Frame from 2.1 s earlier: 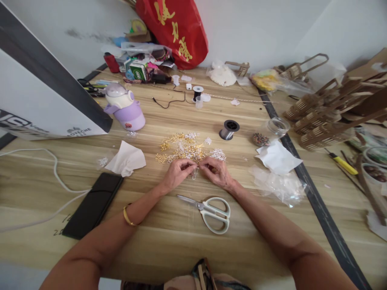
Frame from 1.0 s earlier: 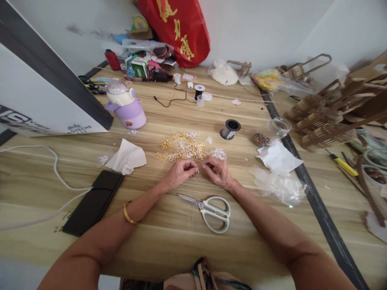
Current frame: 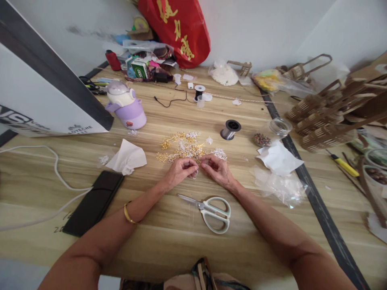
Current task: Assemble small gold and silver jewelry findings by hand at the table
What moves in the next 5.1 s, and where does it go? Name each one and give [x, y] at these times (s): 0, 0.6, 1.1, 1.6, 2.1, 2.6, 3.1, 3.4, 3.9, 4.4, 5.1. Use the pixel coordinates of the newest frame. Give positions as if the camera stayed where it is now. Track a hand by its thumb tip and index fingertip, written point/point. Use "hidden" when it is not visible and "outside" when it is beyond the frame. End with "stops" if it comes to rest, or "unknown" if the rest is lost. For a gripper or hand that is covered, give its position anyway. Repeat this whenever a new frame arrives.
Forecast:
right hand: [202, 166]/[199, 162] [200, 168]/[199, 169] [202, 166]/[202, 168] [201, 166]/[202, 168] [201, 166]/[202, 168] [201, 172]/[197, 170] [200, 172]/[196, 171] [201, 171]/[197, 169] [202, 169]/[199, 169] [201, 169]/[199, 169] [199, 171]/[199, 172]

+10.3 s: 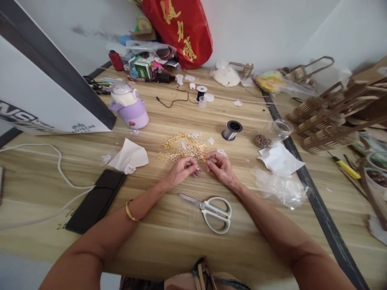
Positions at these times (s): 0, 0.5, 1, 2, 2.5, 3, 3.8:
left hand: [202, 167]/[197, 168] [199, 162]/[193, 164] [197, 162]/[193, 164] [196, 161]/[193, 164] [195, 161]/[193, 165] [194, 159]/[191, 161] [199, 168]/[197, 166]
right hand: [207, 162]/[205, 160] [207, 161]/[203, 161] [199, 170]/[196, 165] [199, 170]/[198, 167] [202, 170]/[199, 170] [201, 171]/[199, 172] [203, 166]/[201, 167]

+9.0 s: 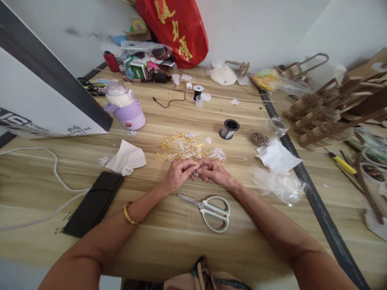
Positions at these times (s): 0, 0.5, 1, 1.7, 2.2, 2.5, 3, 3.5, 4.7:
small silver beaded piece on thin thread: [196, 173] [196, 169] [197, 170] [197, 167] [197, 168] [197, 168] [196, 171] [196, 172] [192, 165]
left hand: [199, 168]/[200, 169] [199, 166]/[198, 165] [201, 170]/[199, 169] [196, 166]/[196, 164] [198, 166]/[198, 162] [198, 169]/[200, 167] [200, 170]/[198, 171] [202, 172]/[198, 173] [195, 160]/[191, 163]
right hand: [197, 171]/[197, 172] [200, 164]/[200, 166] [201, 164]/[200, 165] [202, 165]/[201, 166] [201, 164]/[201, 166] [201, 164]/[201, 166] [199, 166]/[200, 168] stops

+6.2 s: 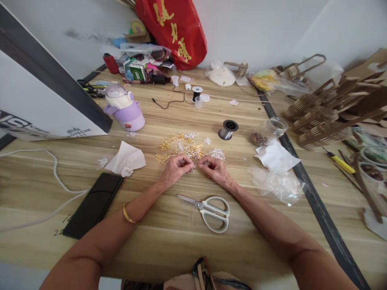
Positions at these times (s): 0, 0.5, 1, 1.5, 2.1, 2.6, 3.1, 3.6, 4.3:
left hand: [196, 166]/[193, 167] [197, 168]/[195, 168] [197, 169]/[195, 171] [197, 172]/[196, 174] [196, 166]/[195, 170] stops
right hand: [199, 166]/[199, 168] [199, 167]/[199, 168] [200, 169]/[200, 169] [198, 172]/[195, 172] [205, 165]/[202, 157] [200, 170]/[195, 166] [200, 169]/[196, 169] stops

